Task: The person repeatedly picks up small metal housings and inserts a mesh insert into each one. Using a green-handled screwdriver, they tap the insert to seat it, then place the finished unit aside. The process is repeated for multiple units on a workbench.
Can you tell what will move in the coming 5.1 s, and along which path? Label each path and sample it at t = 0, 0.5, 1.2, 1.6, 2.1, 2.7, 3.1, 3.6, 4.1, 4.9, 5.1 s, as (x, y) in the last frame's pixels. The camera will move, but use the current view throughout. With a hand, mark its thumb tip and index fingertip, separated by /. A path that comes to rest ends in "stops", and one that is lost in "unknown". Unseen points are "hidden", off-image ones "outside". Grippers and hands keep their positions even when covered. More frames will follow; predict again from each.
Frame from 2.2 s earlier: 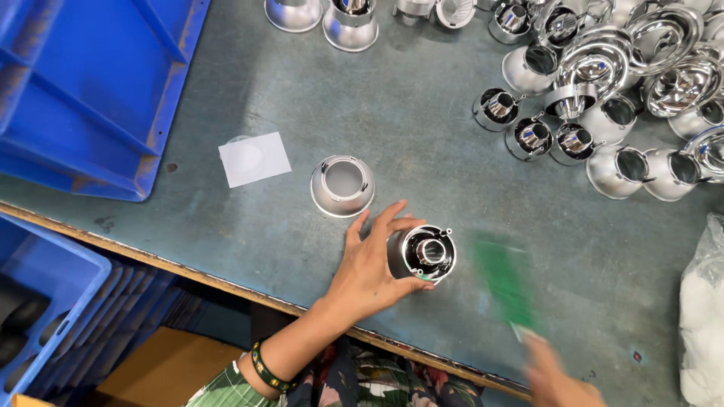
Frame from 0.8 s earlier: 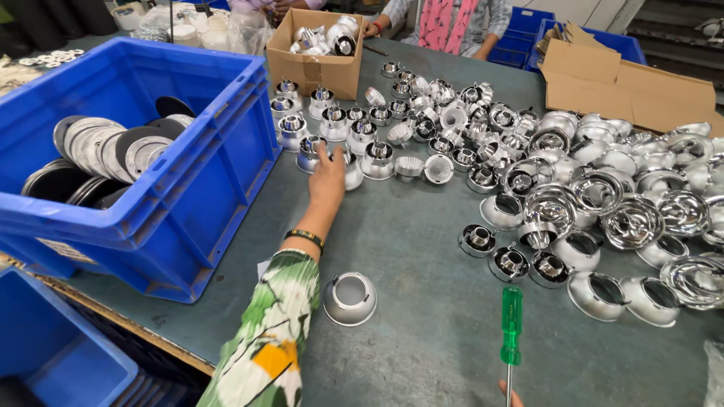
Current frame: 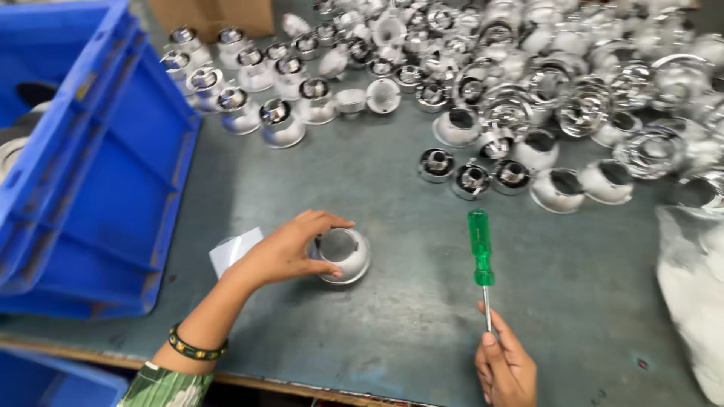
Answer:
green-handled screwdriver: (483, 269) (480, 272) (475, 269) (478, 266) (487, 269) (488, 277) (470, 285) (472, 293) (490, 291) (579, 381) (580, 372)
silver cone housing: (342, 256) (411, 278) (411, 278) (411, 278) (411, 278) (432, 323) (442, 347) (443, 344) (437, 343) (419, 332) (420, 332)
chrome mesh insert: (437, 165) (437, 165) (409, 187) (407, 188) (420, 261) (431, 314) (443, 341) (440, 339) (436, 335) (420, 328) (420, 328)
left hand: (342, 278)/(356, 226) (417, 248)/(437, 197) (423, 207)/(418, 162) (416, 211)/(413, 161) (414, 291)/(432, 233) (435, 352)/(443, 280) (454, 385)/(449, 292) (457, 371)/(448, 305) (457, 372)/(447, 313) (461, 377)/(411, 283) (460, 382)/(413, 284)
right hand: (488, 339)/(483, 309) (481, 341)/(479, 311) (480, 339)/(477, 309) (482, 331)/(480, 301) (483, 338)/(483, 305) (479, 353)/(486, 315) (466, 373)/(472, 324) (466, 385)/(486, 319) (492, 375)/(499, 331) outside/(577, 406) outside/(564, 400)

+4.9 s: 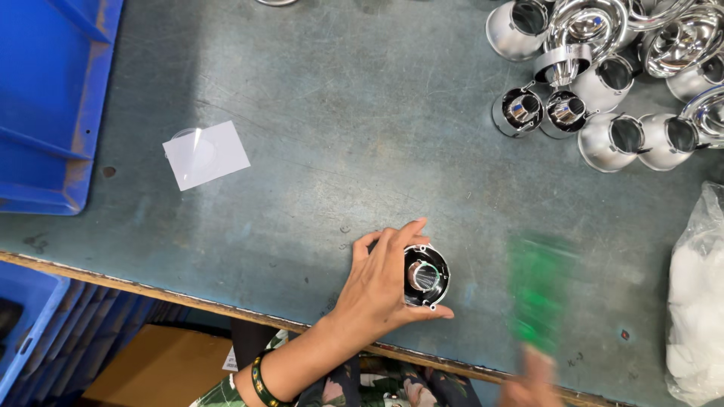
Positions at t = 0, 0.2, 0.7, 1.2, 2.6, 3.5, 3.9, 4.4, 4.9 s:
green-handled screwdriver: (536, 319) (543, 313) (485, 281) (450, 287) (585, 296) (462, 253) (483, 273) (449, 262) (466, 282)
silver cone housing: (421, 278) (422, 278) (419, 274) (383, 226) (409, 246) (408, 243) (410, 248) (395, 254) (405, 256)
chrome mesh insert: (424, 276) (425, 275) (423, 272) (395, 218) (414, 244) (412, 239) (413, 240) (397, 250) (408, 253)
left hand: (450, 321)/(419, 221) (448, 326)/(420, 223) (433, 319)/(432, 228) (408, 272)/(374, 194) (427, 279)/(391, 200) (425, 276)/(394, 200) (410, 273)/(415, 199) (403, 291)/(386, 208) (429, 290)/(391, 220)
right hand: (517, 368)/(527, 338) (511, 363)/(520, 333) (498, 361)/(500, 328) (474, 345)/(468, 318) (534, 338)/(543, 308) (487, 323)/(491, 290) (516, 336)/(512, 307) (483, 329)/(480, 297) (484, 352)/(484, 323)

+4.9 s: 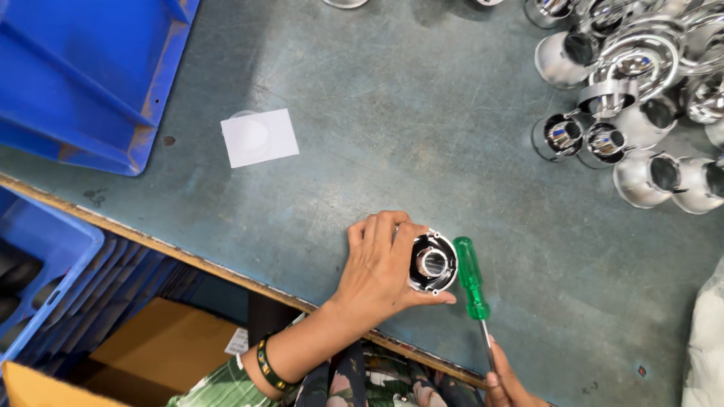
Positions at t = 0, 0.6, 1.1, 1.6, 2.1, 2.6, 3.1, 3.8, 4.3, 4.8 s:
green-handled screwdriver: (476, 301) (469, 283) (597, 285) (529, 240) (450, 218) (553, 277) (479, 271) (459, 235) (495, 199) (529, 179)
silver cone housing: (430, 263) (386, 226) (393, 219) (393, 217) (391, 213) (389, 213) (395, 225) (392, 225) (387, 228) (315, 40)
chrome mesh insert: (433, 261) (398, 215) (401, 209) (400, 206) (399, 200) (393, 203) (400, 218) (396, 217) (394, 216) (306, 5)
left hand: (449, 300)/(421, 227) (377, 273)/(394, 183) (408, 240)/(392, 183) (405, 237)/(383, 181) (404, 231)/(379, 176) (401, 244)/(385, 163) (405, 260)/(404, 185) (404, 252)/(386, 172) (397, 246)/(390, 177) (329, 27)/outside
right hand: (487, 374)/(490, 345) (487, 357)/(488, 329) (531, 336)/(543, 307) (504, 309)/(509, 275) (474, 298)/(486, 261) (517, 315)/(514, 285) (515, 324)/(513, 305) (507, 292)/(501, 265) (507, 261)/(485, 242) (518, 234)/(496, 218)

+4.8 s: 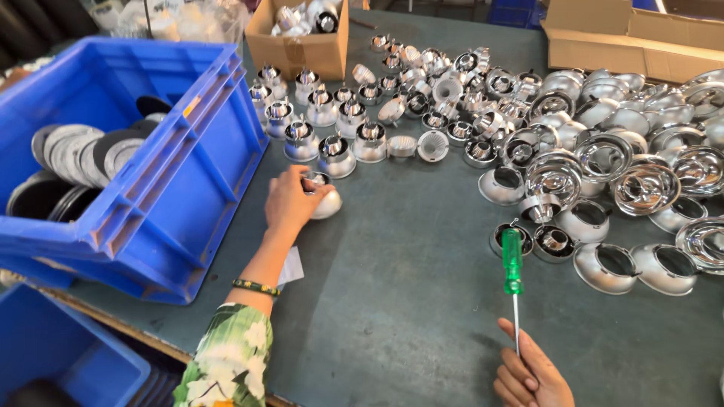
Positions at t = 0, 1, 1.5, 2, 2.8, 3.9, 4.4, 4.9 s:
green-handled screwdriver: (514, 283) (591, 325) (583, 329) (554, 327) (628, 324) (643, 338) stops
silver cone housing: (322, 201) (296, 159) stops
chrome mesh insert: (316, 182) (292, 144) stops
chrome mesh insert: (540, 208) (540, 208) (540, 208) (540, 208) (407, 255) (466, 273) (518, 283) (518, 283)
silver cone housing: (553, 180) (553, 180) (553, 180) (540, 187) (427, 224) (391, 240) (414, 272) (432, 258)
silver cone housing: hidden hidden hidden (502, 154) (426, 210) (396, 234) (404, 242) (387, 245)
silver cone housing: hidden hidden hidden (504, 145) (426, 200) (389, 227) (395, 231) (382, 224)
left hand: (333, 192)/(306, 170) (498, 202)/(501, 162) (530, 184)/(553, 131) (509, 176)/(533, 162) (412, 211)/(433, 195) (395, 254)/(398, 222) (403, 270)/(394, 219) (398, 257)/(393, 217)
right hand: (527, 341)/(501, 326) (560, 352)/(541, 356) (534, 353)/(521, 348) (489, 344)/(482, 339) (608, 336)/(606, 335) (467, 241)/(472, 243) (421, 297)/(426, 240) (438, 276)/(447, 229)

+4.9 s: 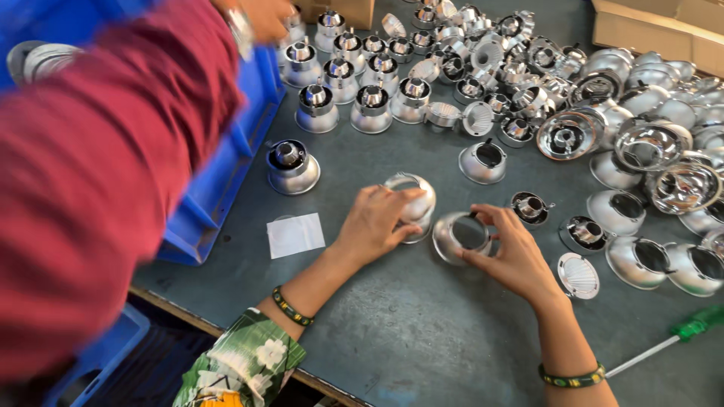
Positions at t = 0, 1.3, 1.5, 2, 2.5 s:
silver cone housing: (483, 162) (481, 159) (490, 153) (395, 295) (393, 293)
silver cone housing: (408, 197) (351, 187) stops
silver housing with chrome insert: (292, 167) (299, 144) (295, 166) (292, 163) (297, 153)
left hand: (419, 233)/(420, 190) (310, 135)/(302, 120) (296, 134)/(289, 119) (312, 163)/(275, 132) (315, 158)/(277, 122)
right hand: (460, 255)/(474, 208) (462, 158)/(498, 117) (477, 147)/(510, 110) (395, 316)/(388, 262) (389, 318)/(385, 264)

